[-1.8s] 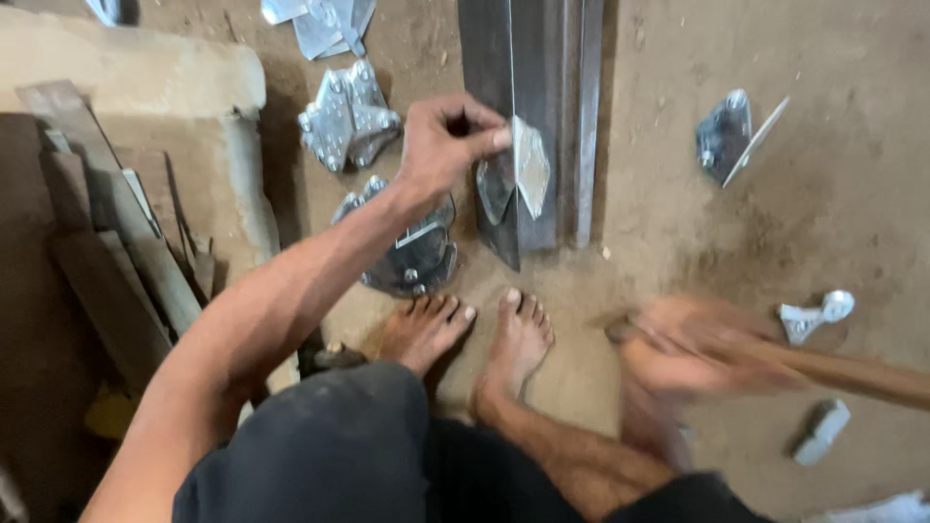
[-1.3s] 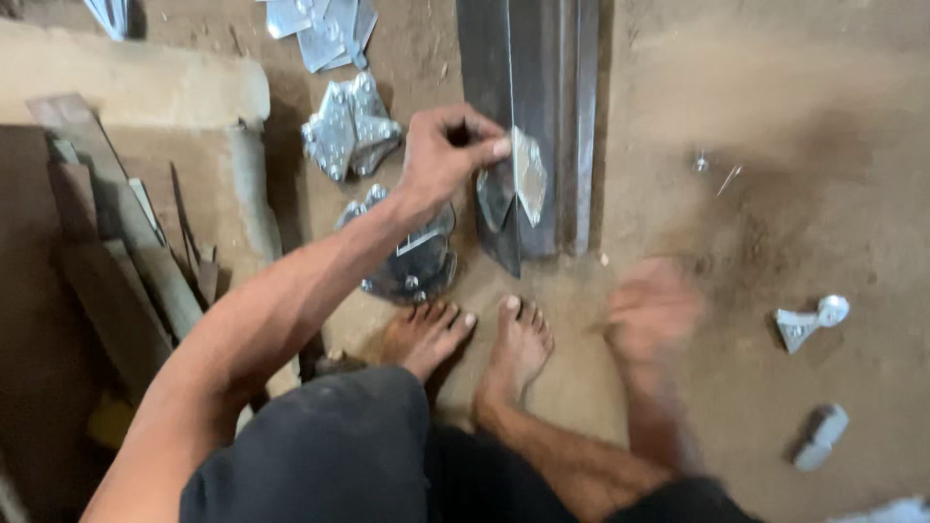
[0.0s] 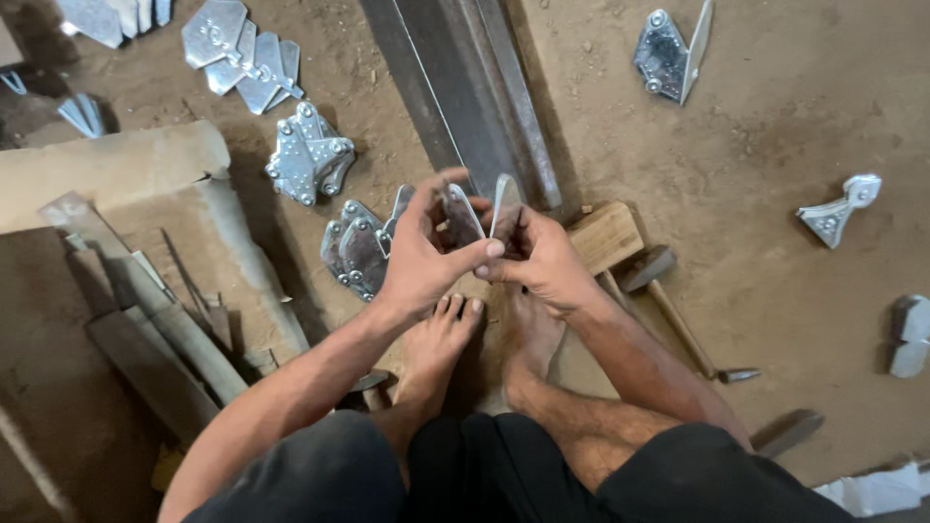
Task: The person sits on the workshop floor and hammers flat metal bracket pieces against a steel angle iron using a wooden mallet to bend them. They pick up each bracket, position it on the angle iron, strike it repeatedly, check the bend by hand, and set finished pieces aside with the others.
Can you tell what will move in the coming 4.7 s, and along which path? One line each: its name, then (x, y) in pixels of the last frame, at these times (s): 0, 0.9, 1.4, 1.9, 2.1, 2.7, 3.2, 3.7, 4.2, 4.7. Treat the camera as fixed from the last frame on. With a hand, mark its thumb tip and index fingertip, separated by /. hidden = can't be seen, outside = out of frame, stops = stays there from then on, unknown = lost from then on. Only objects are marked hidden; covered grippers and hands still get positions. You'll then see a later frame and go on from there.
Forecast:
wooden mallet: (603, 244) (603, 244) (603, 244) (603, 244) (603, 244) (603, 244) (603, 244) (603, 244) (679, 222) (658, 176)
V-shaped riveted metal bracket: (484, 218) (686, 79) (680, 59) (673, 71) stops
V-shaped riveted metal bracket: (369, 256) (369, 256) (369, 256) (369, 256) (397, 262) (386, 257) (494, 192) (448, 114) (452, 112) (454, 108)
left hand: (498, 250)/(469, 174) (402, 250)/(379, 208) (375, 271)/(358, 238) (373, 269)/(342, 222) (367, 252)/(351, 223) (380, 246)/(365, 234) (473, 204)/(470, 181) (437, 132)/(417, 96) (440, 129)/(426, 90) (444, 121)/(431, 85)
right hand: (476, 265)/(478, 222) (632, 128)/(654, 106) (660, 68)/(695, 6) (654, 104)/(697, 56) (613, 174)/(633, 148) (569, 225)/(570, 210) (554, 215)/(549, 220) (612, 299)/(642, 265) (647, 314)/(651, 287) (609, 266)/(627, 268)

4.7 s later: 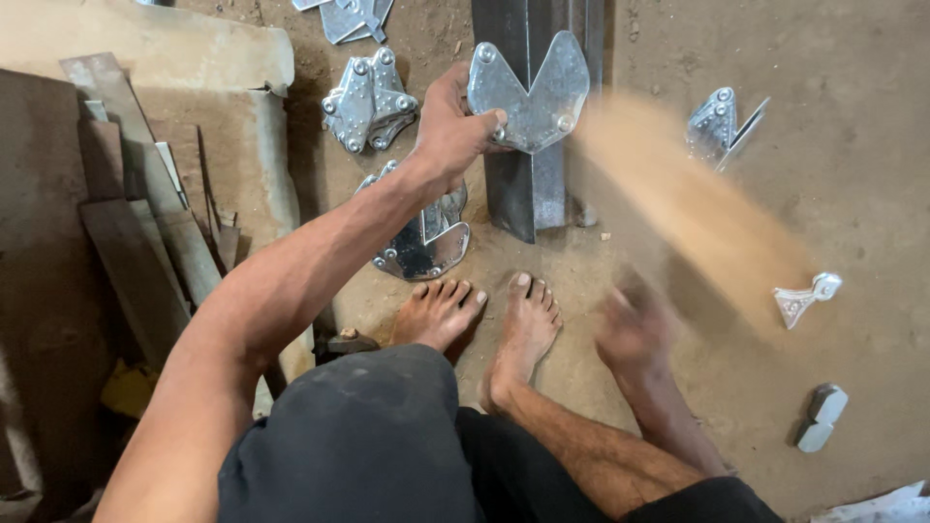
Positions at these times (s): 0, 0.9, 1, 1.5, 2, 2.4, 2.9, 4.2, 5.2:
wooden mallet: (690, 225) (886, 390) (576, 117) (704, 86) (920, 391) (834, 341) (702, 121) (760, 100) (797, 220)
V-shaped riveted metal bracket: (529, 105) (532, 104) (510, 104) (532, 102) (531, 104) (530, 104) (530, 102) (516, 107) (520, 108)
left hand: (505, 114)/(502, 75) (505, 117)/(503, 73) (505, 117)/(500, 67) (509, 114)/(507, 71) (508, 113)/(507, 69) (508, 115)/(510, 72) (509, 112)/(505, 69) (513, 127)/(496, 83) (515, 131)/(503, 87)
right hand: (618, 294)/(630, 300) (621, 277)/(647, 263) (617, 255)/(638, 250) (648, 274)/(661, 263) (655, 297)/(661, 287) (632, 278)/(642, 275) (640, 273)/(650, 264) (650, 239)/(632, 244) (629, 282)/(624, 289)

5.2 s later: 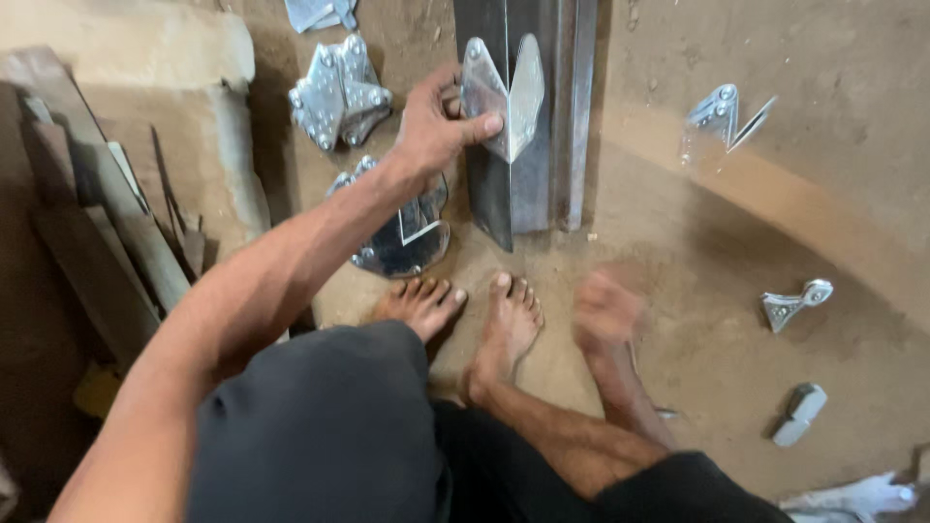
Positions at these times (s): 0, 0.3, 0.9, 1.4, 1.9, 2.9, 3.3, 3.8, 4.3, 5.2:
wooden mallet: (785, 232) (866, 342) (712, 200) (845, 363) (834, 381) (848, 335) (754, 144) (572, 264) stops
V-shaped riveted metal bracket: (504, 102) (505, 102) (539, 174) (506, 154) (509, 155) (507, 156) (508, 157) (628, 184) (526, 229) (578, 205)
left hand: (500, 124)/(489, 74) (502, 123)/(494, 75) (518, 140)/(575, 84) (501, 120)/(494, 102) (496, 120)/(495, 110) (499, 122)/(498, 112) (502, 123)/(496, 116) (564, 205)/(535, 120) (511, 268)/(511, 172) (470, 247)/(465, 169)
right hand: (610, 283)/(606, 288) (616, 283)/(607, 299) (640, 298)/(621, 301) (681, 343)/(650, 316) (666, 322)/(643, 296) (651, 287)/(637, 279) (599, 271)/(607, 280) (610, 309)/(618, 253) (500, 269)/(516, 206) (561, 222)/(587, 195)

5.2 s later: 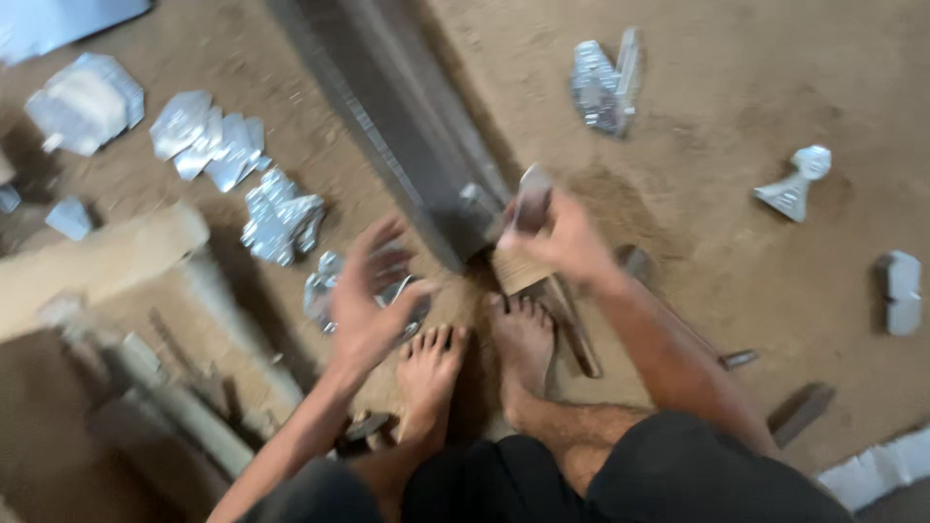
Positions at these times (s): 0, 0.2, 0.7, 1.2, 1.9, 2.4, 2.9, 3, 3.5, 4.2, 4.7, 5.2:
wooden mallet: (526, 273) (526, 273) (526, 273) (526, 273) (526, 273) (567, 250) (576, 150) (666, 121) (572, 148) (500, 96) (704, 49) (745, 217)
V-shaped riveted metal bracket: (511, 208) (616, 102) (608, 91) (597, 86) stops
V-shaped riveted metal bracket: (371, 298) (371, 298) (384, 306) (387, 312) (433, 209) (400, 161) (403, 158) (403, 159) (407, 154) stops
left hand: (430, 288)/(396, 228) (386, 303)/(365, 265) (384, 332)/(341, 279) (370, 322)/(356, 301) (418, 213)/(401, 184) (393, 176)/(378, 152) (397, 171)/(382, 147) (398, 171)/(382, 148) (404, 168)/(386, 143) stops
right hand: (515, 230)/(528, 195) (577, 155)/(600, 117) (595, 106)/(657, 43) (570, 177)/(595, 151) (526, 267)/(523, 254) (606, 329)/(622, 319) (622, 292)/(618, 290) (656, 287)/(630, 275) (579, 256)/(594, 258) (569, 237)/(584, 234) (599, 259)/(606, 252) (565, 261)/(583, 254)

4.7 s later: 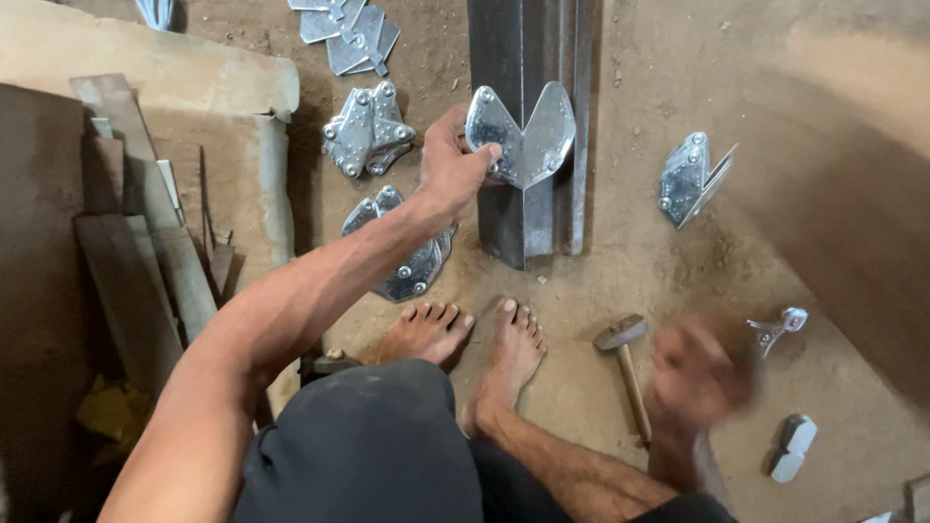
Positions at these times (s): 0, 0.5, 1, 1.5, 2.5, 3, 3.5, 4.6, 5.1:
wooden mallet: (843, 203) (779, 343) (818, 193) (707, 187) (597, 162) (822, 162) (842, 397) (693, 240) (640, 261)
V-shaped riveted metal bracket: (519, 141) (519, 143) (519, 142) (518, 138) (500, 145) (505, 145) (509, 145) (578, 135) (564, 110)
left hand: (498, 146)/(495, 115) (497, 150)/(493, 118) (498, 151)/(493, 117) (506, 155)/(488, 120) (501, 168)/(483, 133) (509, 162)/(491, 126) (513, 159)/(494, 121) (527, 175)/(562, 154) (525, 172)/(581, 122)
right hand: (657, 321)/(656, 316) (607, 306)/(619, 307) (641, 324)/(641, 312) (644, 309)/(632, 306) (606, 259)/(587, 277) (691, 305)/(663, 301) (681, 329)/(658, 310) (624, 313)/(612, 326) (598, 342)/(593, 360)

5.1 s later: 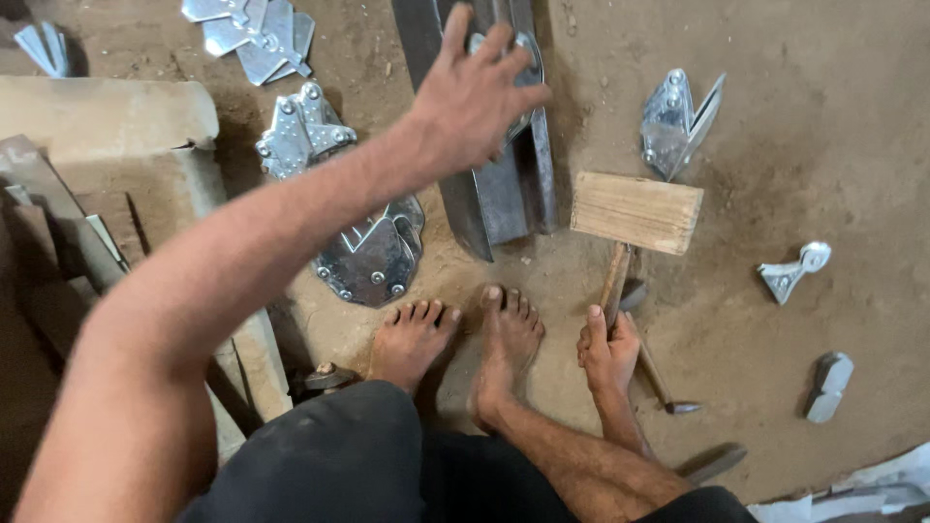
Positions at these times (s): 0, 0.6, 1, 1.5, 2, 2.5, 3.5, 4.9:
wooden mallet: (635, 219) (633, 225) (617, 158) (557, 131) (652, 117) (843, 279) (857, 256) (610, 242)
V-shaped riveted metal bracket: (516, 73) (494, 85) (463, 137) (459, 145) (471, 156) (472, 157) (473, 159) (489, 237)
left hand: (487, 148)/(537, 83) (490, 100)/(492, 70) (455, 119)/(442, 101) (452, 109)/(441, 104) (456, 124)/(449, 121) (459, 125)/(450, 123) (461, 123)/(453, 123) (502, 277)/(492, 200)
right hand: (598, 312)/(596, 331) (595, 313)/(596, 332) (603, 290)/(598, 300) (589, 255)/(582, 272) (595, 255)/(593, 270) (698, 293)/(667, 289) (707, 279)/(676, 268) (476, 279)/(492, 229)

